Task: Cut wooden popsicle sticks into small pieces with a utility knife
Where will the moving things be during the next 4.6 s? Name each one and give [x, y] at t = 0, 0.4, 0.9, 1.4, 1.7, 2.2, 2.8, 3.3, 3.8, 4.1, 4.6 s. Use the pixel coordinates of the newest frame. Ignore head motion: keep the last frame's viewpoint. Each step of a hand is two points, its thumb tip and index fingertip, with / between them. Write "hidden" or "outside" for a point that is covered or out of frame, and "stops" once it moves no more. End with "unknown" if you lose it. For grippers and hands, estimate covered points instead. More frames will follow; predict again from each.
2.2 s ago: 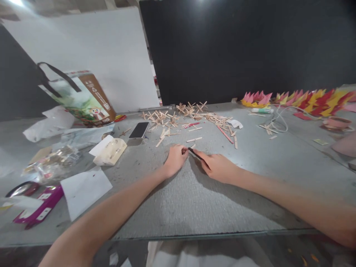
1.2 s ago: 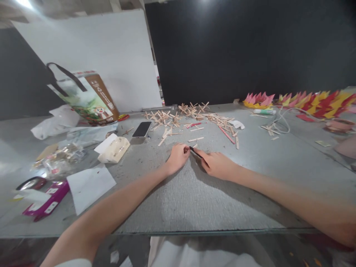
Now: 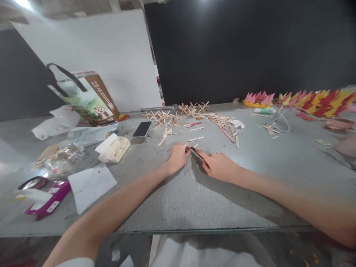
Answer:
yellow and black utility knife: [199, 155] [198, 154] [200, 155] [203, 153] [206, 156] [210, 148] [213, 140] [210, 141] [209, 143] [209, 143] [216, 137]
wooden popsicle stick: [193, 147] [192, 147] [194, 147] [194, 148] [194, 148] [192, 147] [200, 150] [200, 158] [200, 160] [200, 160] [201, 152]
left hand: [189, 150]/[191, 152] [189, 150]/[190, 153] [191, 149]/[192, 152] [191, 150]/[192, 151] [191, 150]/[192, 151] [191, 150]/[193, 147] [197, 151]/[200, 151] [200, 156]/[201, 160] [201, 157]/[201, 161] [199, 153]/[199, 158] [196, 148]/[198, 153]
right hand: [204, 162]/[196, 149] [202, 160]/[195, 148] [204, 161]/[196, 148] [203, 155]/[195, 150] [204, 152]/[198, 149] [210, 145]/[206, 143] [206, 146]/[210, 149] [205, 148]/[210, 152] [205, 149]/[209, 152] [204, 149]/[209, 152] [209, 142]/[211, 145]

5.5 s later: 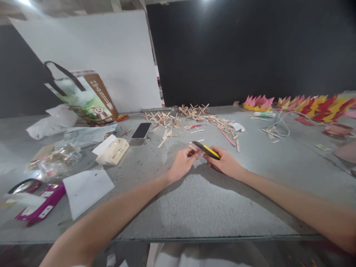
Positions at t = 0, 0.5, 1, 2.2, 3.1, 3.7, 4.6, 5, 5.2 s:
yellow and black utility knife: [207, 151] [206, 146] [204, 151] [203, 151] [205, 149] [206, 148] [210, 164] stops
wooden popsicle stick: [195, 149] [190, 147] [190, 148] [192, 148] [191, 148] [190, 147] [201, 158] stops
left hand: [201, 150]/[200, 153] [197, 150]/[193, 150] [194, 154]/[188, 137] [198, 155]/[193, 146] [197, 152]/[192, 152] [197, 152]/[191, 152] [199, 166]/[206, 155] [195, 166]/[204, 155] [196, 166]/[204, 153]
right hand: [204, 155]/[207, 159] [209, 149]/[206, 150] [208, 153]/[204, 153] [207, 153]/[203, 154] [210, 150]/[205, 148] [210, 149]/[205, 147] [206, 162]/[205, 161] stops

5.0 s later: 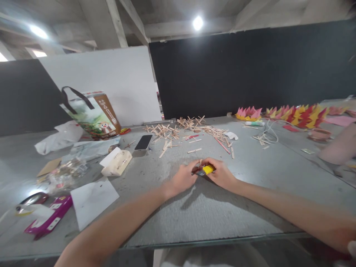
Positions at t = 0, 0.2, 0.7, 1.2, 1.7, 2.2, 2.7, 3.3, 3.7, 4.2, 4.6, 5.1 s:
yellow and black utility knife: [207, 171] [207, 170] [208, 172] [209, 173] [209, 173] [210, 173] [211, 172] [209, 161] [202, 158] stops
wooden popsicle stick: [199, 165] [198, 165] [200, 165] [201, 166] [201, 166] [201, 166] [199, 163] [194, 158] stops
left hand: [195, 174]/[203, 163] [195, 173]/[202, 161] [198, 172]/[203, 162] [198, 172]/[203, 162] [199, 171]/[203, 162] [199, 171]/[203, 162] [198, 168]/[200, 162] [199, 160]/[195, 162] [198, 160]/[194, 161] [197, 161]/[195, 162] stops
right hand: [204, 171]/[202, 169] [204, 171]/[201, 169] [205, 172]/[204, 172] [204, 171]/[206, 173] [205, 172]/[206, 172] [207, 173]/[206, 172] [204, 169]/[206, 170] [204, 164]/[204, 156] [203, 160]/[199, 159] stops

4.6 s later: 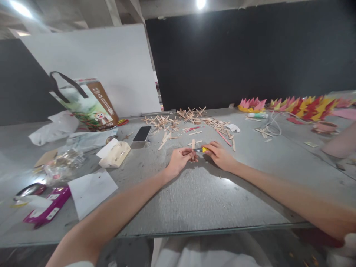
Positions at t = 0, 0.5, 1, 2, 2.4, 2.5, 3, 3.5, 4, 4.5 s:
yellow and black utility knife: [204, 150] [204, 151] [205, 150] [204, 150] [204, 150] [205, 150] [208, 143] [208, 145] [204, 154] [208, 156]
left hand: [197, 153]/[195, 154] [198, 154]/[197, 155] [198, 152]/[196, 157] [198, 152]/[197, 156] [197, 152]/[197, 157] [197, 152]/[196, 157] [197, 151]/[195, 153] [195, 151]/[191, 146] [196, 150]/[191, 150] [190, 146]/[191, 145]
right hand: [205, 150]/[199, 149] [205, 151]/[199, 150] [205, 151]/[199, 151] [205, 150]/[198, 147] [205, 151]/[198, 146] [205, 151]/[198, 145] [208, 146]/[205, 141] [210, 147]/[204, 143] [206, 156]/[198, 147] [207, 152]/[201, 144]

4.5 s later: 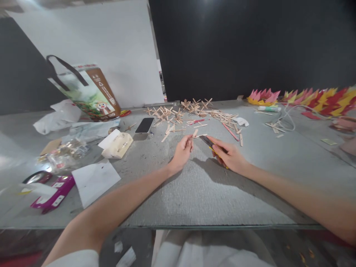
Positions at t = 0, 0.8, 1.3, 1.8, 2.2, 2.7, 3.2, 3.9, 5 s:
yellow and black utility knife: [214, 150] [209, 150] [209, 151] [209, 151] [213, 157] [216, 159] [219, 155] [213, 147] [212, 147]
wooden popsicle stick: [193, 137] [194, 140] [195, 140] [196, 141] [196, 141] [195, 140] [194, 140] [202, 153] [203, 148]
left hand: [195, 139]/[196, 138] [201, 143]/[201, 141] [201, 144]/[202, 141] [200, 145]/[204, 142] [200, 145]/[203, 142] [198, 145]/[203, 141] [198, 144]/[200, 142] [204, 156]/[204, 156] [205, 149]/[203, 153]
right hand: [213, 147]/[207, 138] [210, 150]/[203, 142] [210, 151]/[203, 142] [209, 152]/[203, 144] [208, 151]/[201, 143] [209, 151]/[201, 144] [212, 147]/[204, 141] [206, 150]/[210, 153] [207, 150]/[208, 151]

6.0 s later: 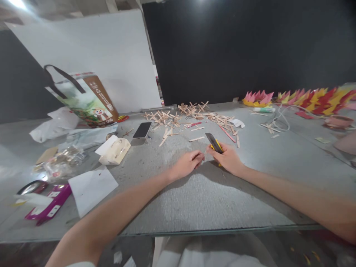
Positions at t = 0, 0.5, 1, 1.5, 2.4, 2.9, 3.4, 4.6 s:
yellow and black utility knife: [215, 145] [215, 144] [209, 151] [208, 153] [209, 154] [208, 154] [211, 160] [214, 153]
wooden popsicle stick: [204, 154] [204, 153] [194, 142] stops
left hand: [204, 155]/[201, 163] [205, 158]/[204, 166] [197, 147]/[195, 145] [197, 146]/[193, 146] [198, 148]/[194, 147] [198, 148]/[195, 147] [196, 145]/[194, 147] [195, 146]/[193, 147]
right hand: [206, 149]/[207, 151] [205, 148]/[210, 152] [208, 153]/[203, 144] [208, 156]/[201, 147] [209, 157]/[202, 147] [209, 157]/[201, 147] [206, 154]/[200, 147] [208, 150]/[207, 151]

